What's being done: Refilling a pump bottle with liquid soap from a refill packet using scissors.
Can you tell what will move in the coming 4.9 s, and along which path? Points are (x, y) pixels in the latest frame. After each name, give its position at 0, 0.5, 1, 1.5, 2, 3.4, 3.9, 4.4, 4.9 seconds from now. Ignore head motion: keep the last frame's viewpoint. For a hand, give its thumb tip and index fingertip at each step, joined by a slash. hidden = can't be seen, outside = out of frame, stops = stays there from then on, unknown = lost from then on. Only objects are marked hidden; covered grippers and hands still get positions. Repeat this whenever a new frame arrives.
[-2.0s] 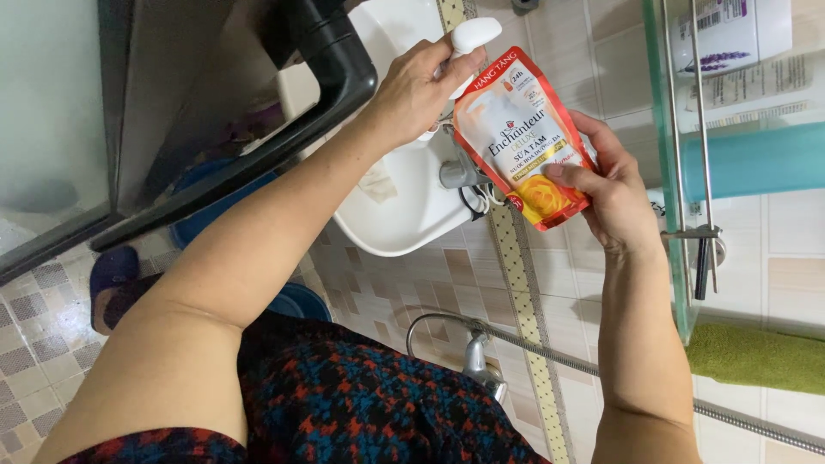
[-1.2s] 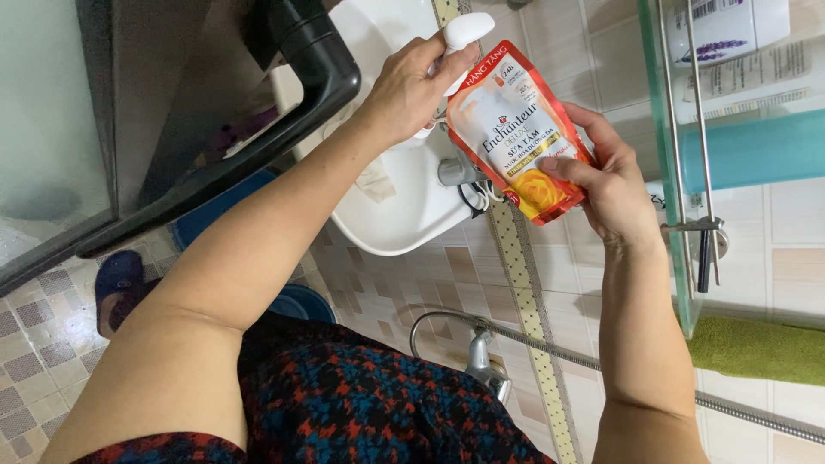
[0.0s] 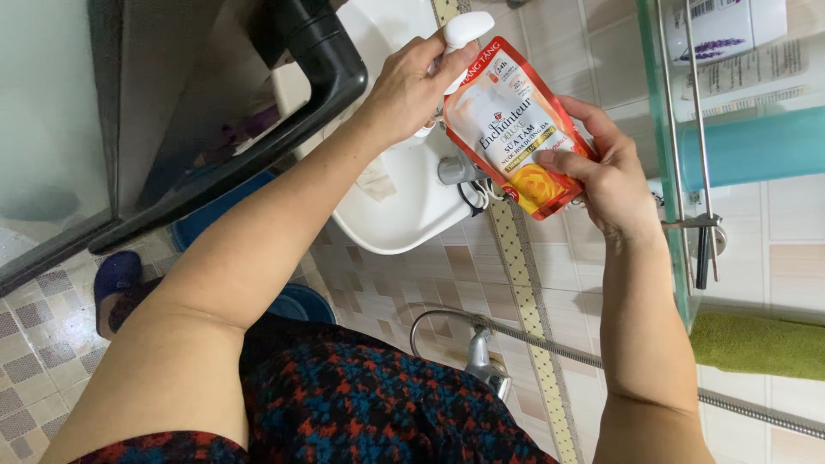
white pump dispenser head: (465, 32) (465, 33) (462, 35) (462, 34) (466, 35) (451, 46) (455, 43) stops
left hand: (467, 51)/(463, 62) (465, 51)/(463, 61) (463, 54)/(463, 61) (465, 53)/(464, 55) (472, 54)/(471, 46) (459, 64)/(452, 57) (463, 60)/(469, 21) (462, 67)/(464, 44) (468, 63)/(472, 30)

